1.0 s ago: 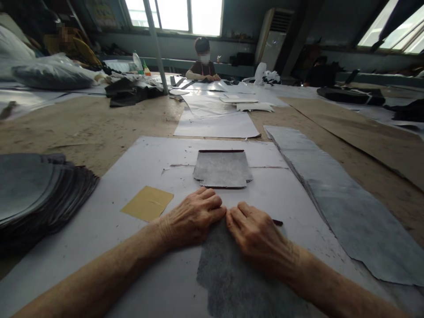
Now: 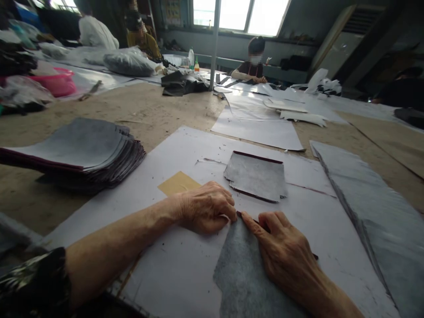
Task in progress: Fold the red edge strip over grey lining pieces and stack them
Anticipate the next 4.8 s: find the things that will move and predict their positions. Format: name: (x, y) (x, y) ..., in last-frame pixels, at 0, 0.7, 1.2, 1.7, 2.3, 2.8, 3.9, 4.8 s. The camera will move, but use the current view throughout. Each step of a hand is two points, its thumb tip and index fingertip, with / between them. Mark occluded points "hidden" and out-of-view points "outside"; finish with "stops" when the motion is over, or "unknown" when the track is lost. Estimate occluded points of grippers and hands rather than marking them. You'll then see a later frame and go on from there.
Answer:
grey lining piece with red edge: (258, 278) (261, 280) (266, 289) (260, 259) (256, 236) (268, 239) (258, 176) (264, 175)
left hand: (224, 219)/(231, 229) (224, 219)/(229, 228) (227, 220)/(233, 230) (255, 219)/(251, 224) (243, 195)/(238, 202) (243, 184)/(235, 193) (237, 167)/(232, 174) (243, 162)/(232, 153)
right hand: (264, 233)/(244, 214) (266, 231)/(241, 214) (266, 224)/(261, 218) (269, 226)/(263, 228) (290, 220)/(290, 232) (341, 208)/(304, 236) (285, 179)/(280, 186) (339, 243)/(330, 241)

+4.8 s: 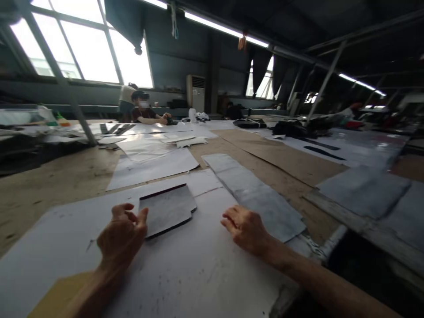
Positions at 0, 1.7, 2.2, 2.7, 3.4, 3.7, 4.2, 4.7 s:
grey lining piece with red edge: (275, 215) hidden (246, 241) (232, 262) (203, 304) stops
left hand: (145, 208)/(131, 205) (251, 217)/(248, 207) (232, 213)/(224, 231) unknown

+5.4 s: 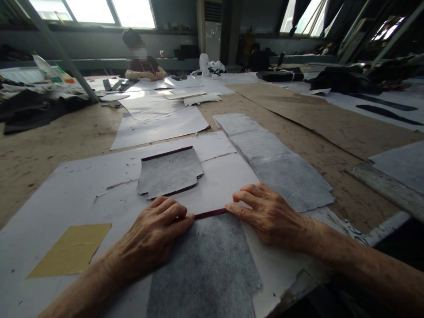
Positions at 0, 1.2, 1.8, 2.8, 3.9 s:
grey lining piece with red edge: (204, 269) (204, 269) (202, 277) (193, 267) (198, 271)
left hand: (181, 222)/(198, 221) (180, 223)/(197, 223) (162, 223)/(181, 217) (146, 262)/(157, 262) (153, 271)/(153, 276)
right hand: (247, 212)/(228, 209) (231, 208)/(217, 207) (221, 221)/(205, 219) (186, 226)/(170, 227) (188, 219)/(166, 215)

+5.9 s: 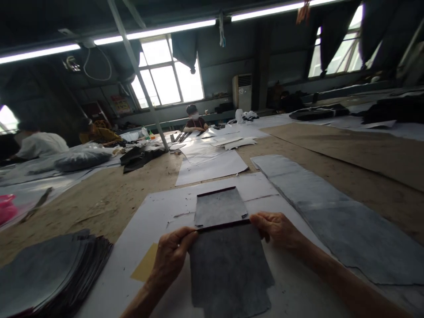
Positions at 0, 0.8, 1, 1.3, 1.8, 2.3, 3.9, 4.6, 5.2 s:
grey lining piece with red edge: (229, 269) (222, 209) stops
grey lining piece with red edge: (364, 243) (364, 243) (364, 243) (364, 243) (364, 243) (364, 243) outside outside outside
left hand: (199, 233)/(200, 240) (208, 192)/(204, 198) (204, 192)/(203, 198) (201, 192)/(203, 192) (227, 206)/(228, 196) (279, 266)/(287, 250) (315, 227)/(312, 224) (240, 263)/(249, 246) (243, 260)/(256, 262)
right hand: (249, 216)/(258, 233) (251, 224)/(249, 225) (250, 224)/(248, 225) (251, 224)/(248, 225) (256, 258)/(250, 245) (342, 235)/(346, 238) outside (272, 256)/(258, 240) (284, 259)/(271, 255)

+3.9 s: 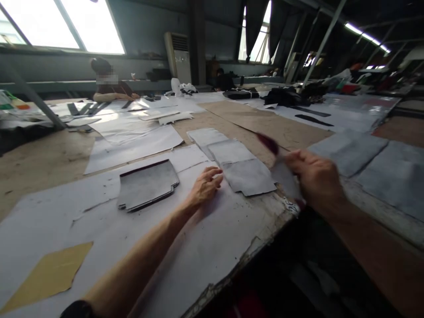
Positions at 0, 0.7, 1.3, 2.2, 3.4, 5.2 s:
grey lining piece with red edge: (282, 170) (199, 250) (199, 249) (195, 248) (193, 251) (178, 242)
left hand: (223, 176)/(224, 175) (168, 223)/(178, 207) (167, 219)/(181, 216) (166, 223)/(181, 219) (147, 235)/(163, 227) (134, 246)/(146, 228)
right hand: (283, 154)/(281, 161) (196, 207)/(184, 199) (201, 205)/(194, 206) (222, 189)/(216, 198) (183, 221)/(168, 221) (171, 213)/(170, 224)

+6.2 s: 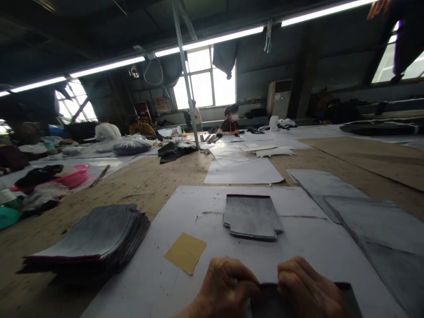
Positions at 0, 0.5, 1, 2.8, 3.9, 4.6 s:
grey lining piece with red edge: (291, 305) outside outside (254, 211) (257, 216) (257, 216)
grey lining piece with red edge: (394, 261) (394, 261) (394, 261) (394, 261) (394, 261) outside
left hand: (253, 282)/(257, 287) (252, 288)/(257, 269) (249, 267)/(254, 269) (250, 217)/(249, 208) (363, 282)/(378, 279) (387, 278)/(391, 268)
right hand: (285, 280)/(278, 289) (294, 304)/(282, 301) (284, 278)/(281, 282) (292, 191)/(287, 196) outside outside

